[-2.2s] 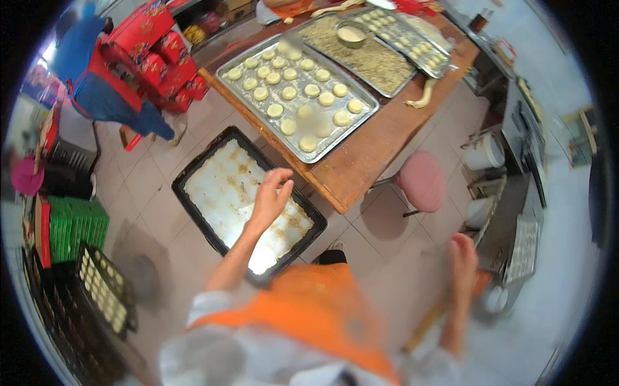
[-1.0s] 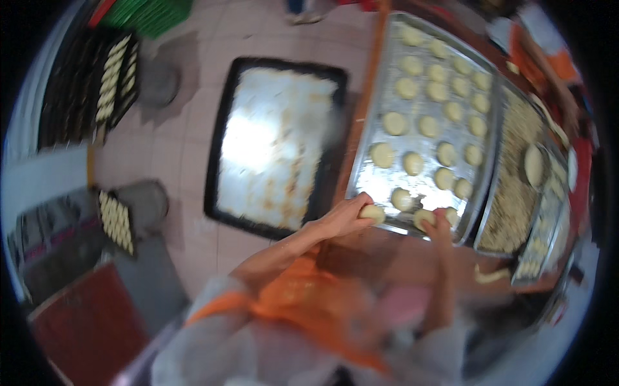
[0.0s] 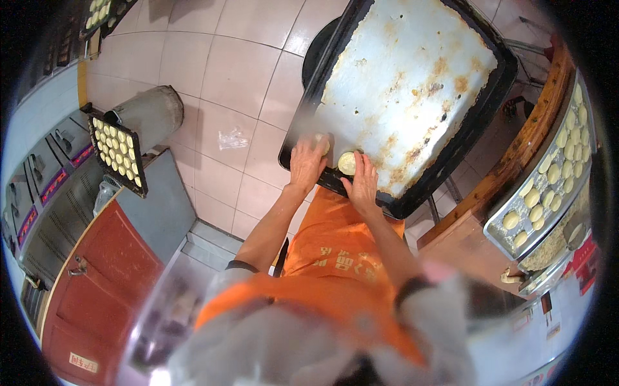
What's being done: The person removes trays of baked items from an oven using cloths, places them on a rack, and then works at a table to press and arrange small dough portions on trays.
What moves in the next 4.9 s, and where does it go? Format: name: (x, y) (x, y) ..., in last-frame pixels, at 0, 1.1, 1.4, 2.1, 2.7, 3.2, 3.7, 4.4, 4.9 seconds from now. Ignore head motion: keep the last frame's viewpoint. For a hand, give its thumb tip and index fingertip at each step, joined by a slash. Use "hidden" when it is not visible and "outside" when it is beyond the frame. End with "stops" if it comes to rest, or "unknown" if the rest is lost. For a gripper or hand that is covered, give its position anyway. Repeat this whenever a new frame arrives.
round dough piece: (349, 163) (422, 204) (422, 204) hidden hidden hidden hidden hidden hidden
metal ring mold: (548, 169) (548, 169) (548, 169) (571, 153) hidden hidden (581, 137) hidden hidden
metal ring mold: (551, 203) (551, 203) (556, 215) (577, 187) hidden hidden (579, 194) (589, 170) hidden
left hand: (320, 160)/(322, 137) (498, 217)/(506, 209) (514, 202)/(526, 193) (551, 146)/(566, 132) (562, 138)/(572, 124) (563, 132)/(573, 117) (561, 133)/(571, 118) (573, 117)/(579, 105) (561, 122)/(566, 103)
right hand: (345, 176)/(356, 151) (525, 231)/(534, 227) (533, 190)/(547, 181) (554, 162)/(568, 157) (568, 146)/(578, 142) (570, 145)/(579, 145) (559, 170)/(569, 160) unknown

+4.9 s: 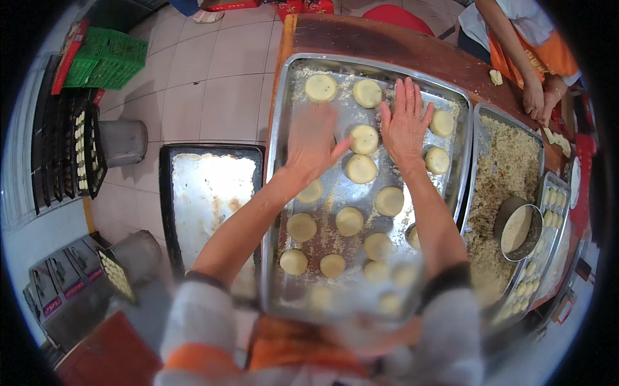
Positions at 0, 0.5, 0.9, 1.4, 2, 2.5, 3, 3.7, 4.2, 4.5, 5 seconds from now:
metal ring mold: hidden (316, 85) hidden hidden hidden (361, 137) (361, 136) hidden hidden hidden (361, 129)
metal ring mold: hidden hidden hidden (410, 114) hidden hidden hidden (400, 112) (434, 158) hidden hidden
left hand: (340, 145)/(333, 114) (327, 103)/(312, 73) (349, 114)/(340, 79) (349, 115)/(338, 79) (347, 115)/(337, 78) (361, 143)/(362, 112) (370, 149)/(369, 122) (392, 113)/(390, 84) (395, 117)/(388, 82) (391, 112)/(382, 79) (368, 149)/(365, 115)
right hand: (383, 103)/(399, 80) (382, 103)/(397, 81) (385, 104)/(406, 82) (397, 132)/(408, 108) (390, 74)/(402, 55) (387, 73)/(405, 53) (385, 72)/(403, 53) (396, 127)/(396, 98) (425, 160)/(436, 141) (420, 112)/(436, 94) (422, 112)/(440, 95)

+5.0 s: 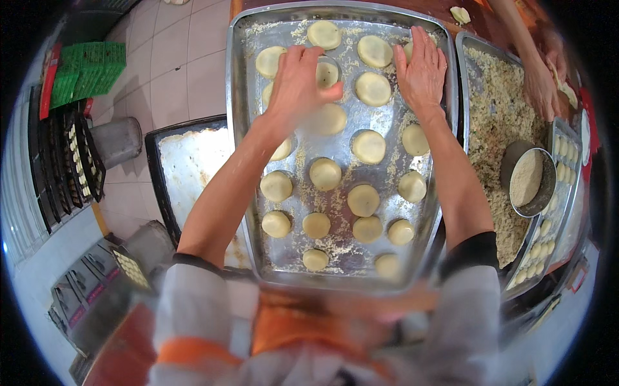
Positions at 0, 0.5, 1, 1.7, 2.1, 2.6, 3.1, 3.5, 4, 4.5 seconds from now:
metal ring mold: (324, 73) hidden hidden hidden (328, 117) hidden hidden hidden hidden (316, 231)
metal ring mold: hidden hidden (420, 95) hidden hidden hidden (413, 133) (411, 184) hidden hidden
left hand: (337, 93)/(326, 57) (374, 103)/(369, 71) (387, 108)/(379, 68) (380, 104)/(369, 65) (341, 129)/(325, 96) (356, 156)/(345, 124) unknown
right hand: (397, 48)/(415, 28) (396, 47)/(415, 29) (407, 103)/(420, 77) (400, 92)/(415, 70) (396, 89)/(420, 66) (397, 87)/(420, 65) (400, 145)/(417, 115) (404, 188)/(417, 164) (394, 137)/(410, 115) (399, 133)/(415, 111)

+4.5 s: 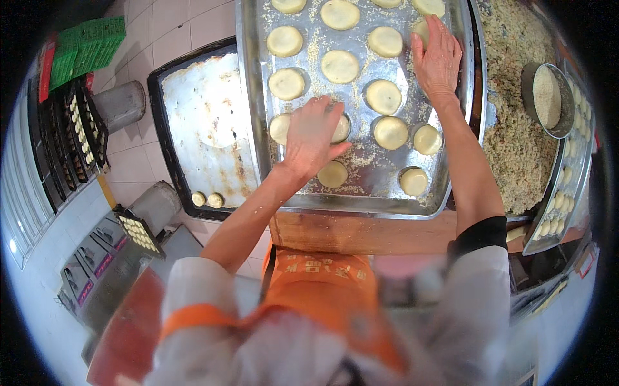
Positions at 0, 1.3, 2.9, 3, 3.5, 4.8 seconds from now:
round dough piece: (332, 174) (332, 174) hidden hidden (332, 178) (236, 196)
round dough piece: (414, 181) (414, 181) (414, 181) (414, 181) (412, 179) (251, 201)
metal ring mold: (334, 127) hidden (389, 220) (379, 231) (320, 225) (320, 225)
left hand: (346, 138)/(343, 101) (376, 107)/(373, 75) (367, 157)/(371, 128) (367, 158)/(371, 130) (340, 204)/(338, 178) (242, 203)/(240, 191)
right hand: (414, 35)/(427, 15) (418, 101)/(434, 79) (381, 229)/(391, 200) (376, 232)/(386, 206) (411, 189)/(419, 169) (256, 207)/(255, 195)

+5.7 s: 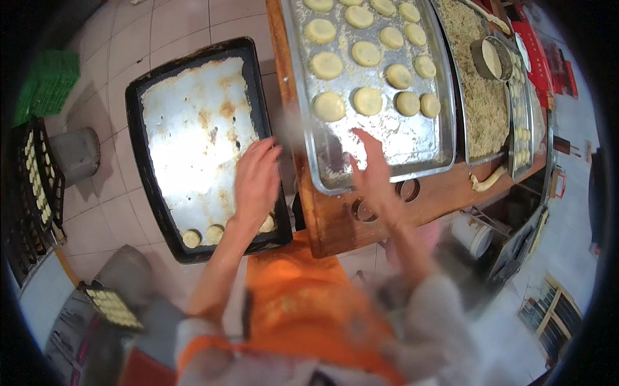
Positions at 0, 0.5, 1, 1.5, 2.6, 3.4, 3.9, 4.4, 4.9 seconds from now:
round dough piece: (329, 106) (332, 112) (192, 203) (190, 212) (179, 216) stops
round dough piece: (368, 101) (370, 112) (248, 185) (177, 183) (171, 187) stops
round dough piece: (327, 65) (327, 65) (327, 65) hidden (330, 59) (156, 144) (164, 152) (162, 148) (160, 142)
round dough piece: (407, 103) (407, 103) (407, 103) hidden (409, 119) (416, 156) (167, 117) (160, 125) (154, 117)
round dough piece: (366, 53) (366, 53) (366, 53) (366, 53) (366, 53) (366, 53) (370, 61) (374, 68) (378, 74)
left hand: (272, 167)/(277, 148) (347, 113)/(344, 115) (203, 211)/(194, 200) (201, 221)/(184, 207) (346, 73)/(349, 58) (176, 151)/(164, 137) (186, 158)/(173, 144) (177, 132)/(167, 119) (250, 49)/(246, 30)
right hand: (348, 161)/(353, 136) (379, 121)/(371, 100) (254, 189)/(253, 173) (190, 186)/(180, 172) (409, 125)/(413, 98) (418, 159)/(425, 143) (186, 117)/(181, 106) (212, 120)/(211, 105) (384, 84)/(374, 60)

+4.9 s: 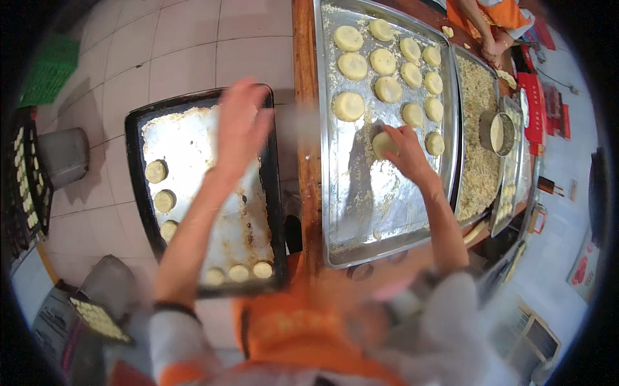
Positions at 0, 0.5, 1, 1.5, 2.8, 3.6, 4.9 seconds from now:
round dough piece: (385, 145) (412, 156) (261, 125) (178, 126) stops
round dough piece: (349, 106) (345, 108) (152, 129) (147, 134) stops
round dough piece: (353, 66) (353, 66) (353, 66) (353, 66) (357, 92) (199, 128) (218, 121)
round dough piece: (388, 90) (388, 90) (388, 90) (388, 90) (406, 137) (233, 119) (248, 115)
round dough piece: (408, 156) (408, 156) (408, 156) (408, 156) (408, 156) (408, 156) (329, 185)
left hand: (265, 113)/(262, 91) (355, 122)/(351, 121) (157, 139)/(153, 121) (170, 143)/(164, 124) (339, 100)/(338, 90) (211, 149)/(205, 132) (318, 180)/(334, 169)
right hand: (388, 154)/(384, 128) (411, 162)/(412, 145) (266, 130)/(261, 111) (194, 141)/(182, 128) (410, 143)/(409, 128) (246, 130)/(241, 115) (417, 124)/(413, 104)

